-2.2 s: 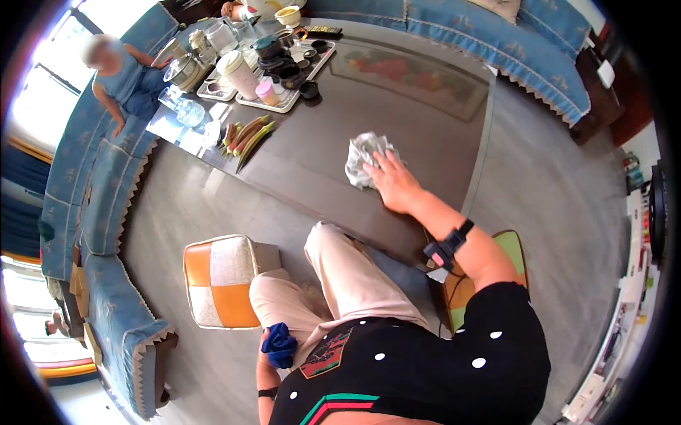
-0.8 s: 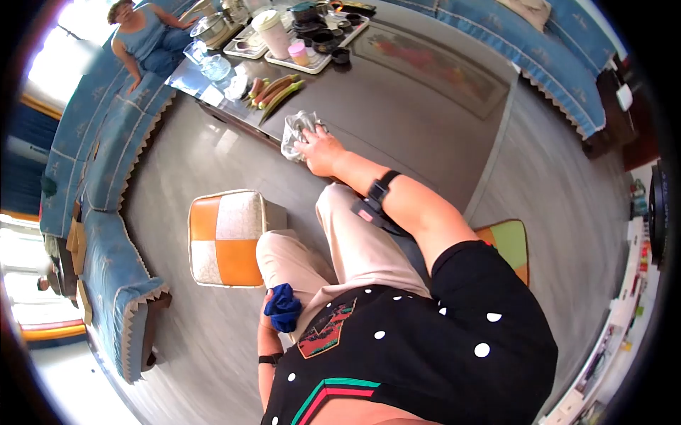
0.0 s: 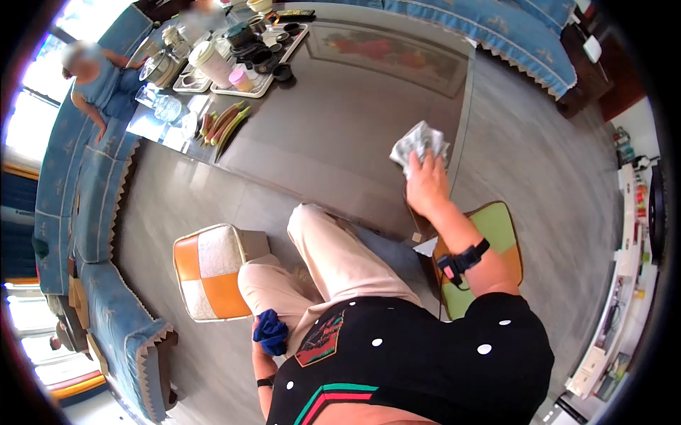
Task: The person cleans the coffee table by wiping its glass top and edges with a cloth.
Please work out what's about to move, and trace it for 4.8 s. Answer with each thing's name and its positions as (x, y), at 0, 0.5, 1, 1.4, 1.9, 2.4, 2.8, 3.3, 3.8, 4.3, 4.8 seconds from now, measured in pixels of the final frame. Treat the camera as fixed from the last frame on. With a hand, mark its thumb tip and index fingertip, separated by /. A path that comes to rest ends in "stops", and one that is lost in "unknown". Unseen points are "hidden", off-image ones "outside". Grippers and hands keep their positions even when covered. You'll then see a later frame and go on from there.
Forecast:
light gray cloth: (419, 147) (439, 74) (465, 65) (468, 64) (466, 104) (461, 143) (473, 88) (474, 75) (461, 155) (445, 212) (456, 207)
right hand: (414, 175)/(417, 153) (440, 90)/(435, 75) (456, 63)/(467, 62) (458, 67)/(474, 70) (456, 108)/(462, 109) (453, 139)/(454, 140) (465, 81)/(465, 85) (469, 71)/(469, 76) (452, 155)/(453, 155) (434, 213)/(435, 209) (447, 210)/(450, 204)

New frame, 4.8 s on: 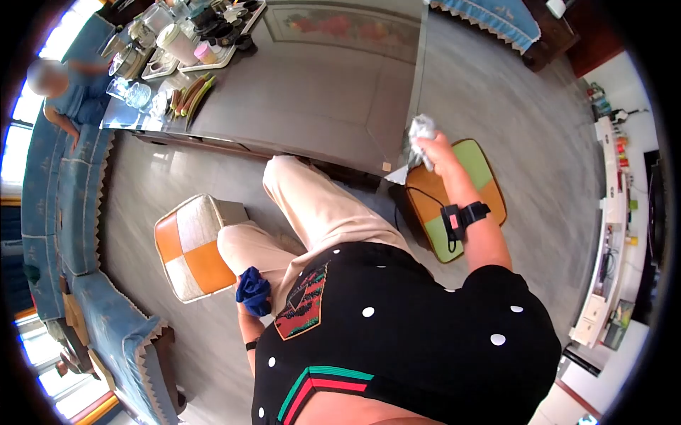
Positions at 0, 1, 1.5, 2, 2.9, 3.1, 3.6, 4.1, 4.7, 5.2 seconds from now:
light gray cloth: (422, 137) (380, 149) (373, 154) (367, 154) (358, 157) (341, 153) (234, 132) (224, 130) (347, 158) (235, 131)
dark blue cloth: (253, 291) (253, 296) (254, 295) (247, 270) (240, 261) (242, 254) (241, 253) (236, 253) stops
left hand: (233, 278)/(255, 274) (233, 282)/(253, 278) (236, 283)/(255, 276) (230, 267)/(245, 252) (220, 255)/(233, 244) (226, 249)/(232, 243) (225, 250)/(230, 244) (220, 249)/(224, 243) stops
right hand: (414, 140)/(416, 135) (387, 163)/(385, 145) (379, 165)/(377, 146) (378, 171)/(367, 148) (363, 170)/(362, 167) (344, 163)/(345, 163) (236, 141)/(237, 141) (229, 137)/(225, 132) (353, 174)/(347, 156) (241, 142)/(230, 119)

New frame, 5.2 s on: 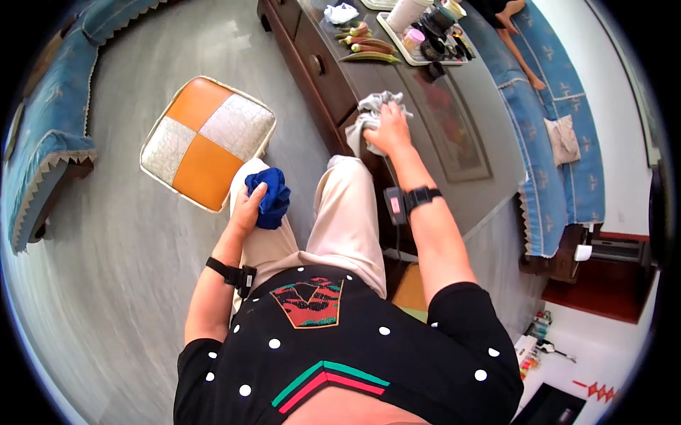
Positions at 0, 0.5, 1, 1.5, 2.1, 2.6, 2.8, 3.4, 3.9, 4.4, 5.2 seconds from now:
light gray cloth: (376, 118) (344, 79) (456, 187) (459, 156) (383, 126) (419, 214) (404, 176) (359, 81) (416, 206) (427, 232) (412, 191)
right hand: (369, 129)/(384, 105) (344, 94)/(350, 74) (449, 188)/(463, 187) (450, 152)/(465, 148) (375, 144)/(382, 121) (415, 227)/(421, 214) (400, 187)/(408, 174) (355, 93)/(360, 81) (411, 220)/(417, 208) (414, 248)/(428, 230) (403, 206)/(409, 191)

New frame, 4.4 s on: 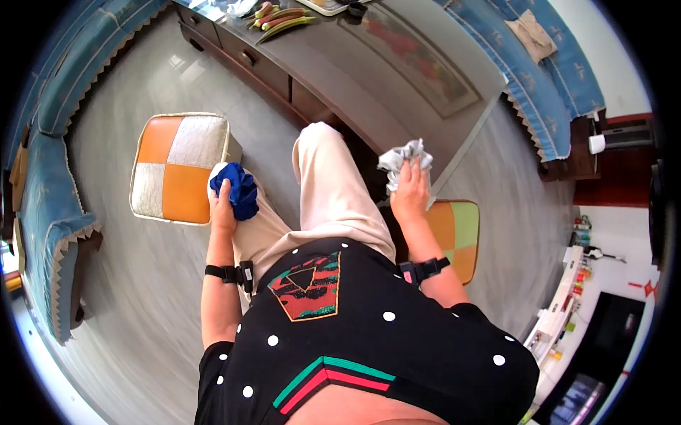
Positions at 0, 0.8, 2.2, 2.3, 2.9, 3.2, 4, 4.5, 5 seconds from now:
light gray cloth: (406, 164) (371, 128) (452, 150) (433, 154) (369, 69) (409, 54) (422, 148) (375, 75) (448, 111)
left hand: (223, 180)/(227, 173) (225, 181)/(226, 175) (222, 180)/(229, 173) (222, 178)/(233, 171) (227, 179)/(235, 176) (229, 179)/(236, 176) (219, 182)/(231, 176) (218, 181)/(233, 177) (209, 187)/(226, 179)
right hand: (400, 185)/(406, 161) (368, 146)/(367, 130) (449, 161)/(461, 152) (430, 170)/(443, 153) (365, 84)/(368, 62) (405, 61)/(413, 50) (417, 172)/(425, 143) (372, 90)/(372, 65) (443, 120)/(457, 107)

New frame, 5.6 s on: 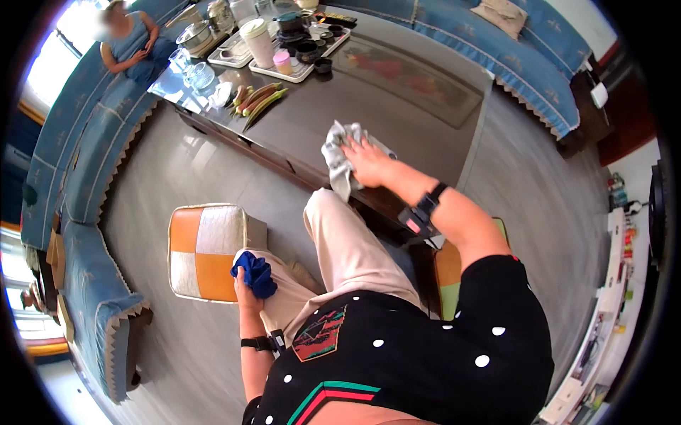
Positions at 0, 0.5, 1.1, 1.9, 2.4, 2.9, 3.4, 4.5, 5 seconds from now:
light gray cloth: (348, 154) (366, 97) (341, 160) (362, 87) (323, 92) (287, 124) (406, 161) (350, 179) (409, 144)
right hand: (355, 171)/(344, 145) (363, 102)/(372, 87) (353, 180)/(340, 155) (360, 92)/(363, 76) (322, 97)/(327, 83) (283, 139)/(286, 115) (411, 184)/(407, 154) (363, 202)/(348, 173) (407, 157)/(414, 132)

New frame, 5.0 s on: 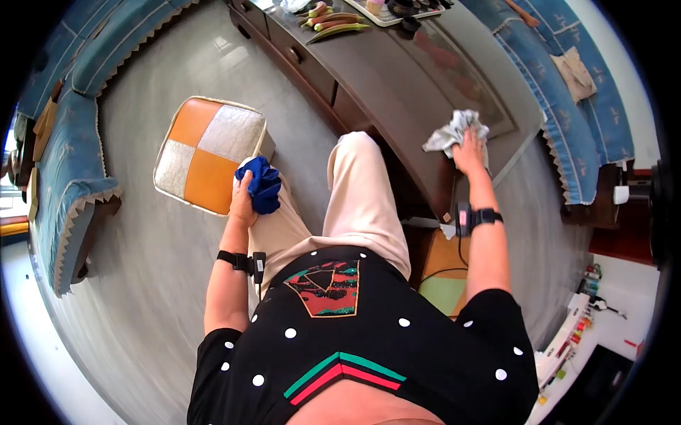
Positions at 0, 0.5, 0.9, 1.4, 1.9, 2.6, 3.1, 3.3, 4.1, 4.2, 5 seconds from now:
light gray cloth: (459, 133) (377, 109) (472, 150) (429, 97) (459, 160) (417, 95) (463, 169) (485, 139) (429, 147) (454, 152) (401, 77)
right hand: (452, 142)/(467, 125) (376, 131)/(375, 100) (469, 165)/(481, 145) (421, 104)/(434, 87) (455, 179)/(465, 152) (410, 107)/(422, 86) (459, 187)/(469, 160) (480, 146)/(493, 133) (430, 171)/(428, 139) (453, 174)/(458, 145) (396, 88)/(402, 65)

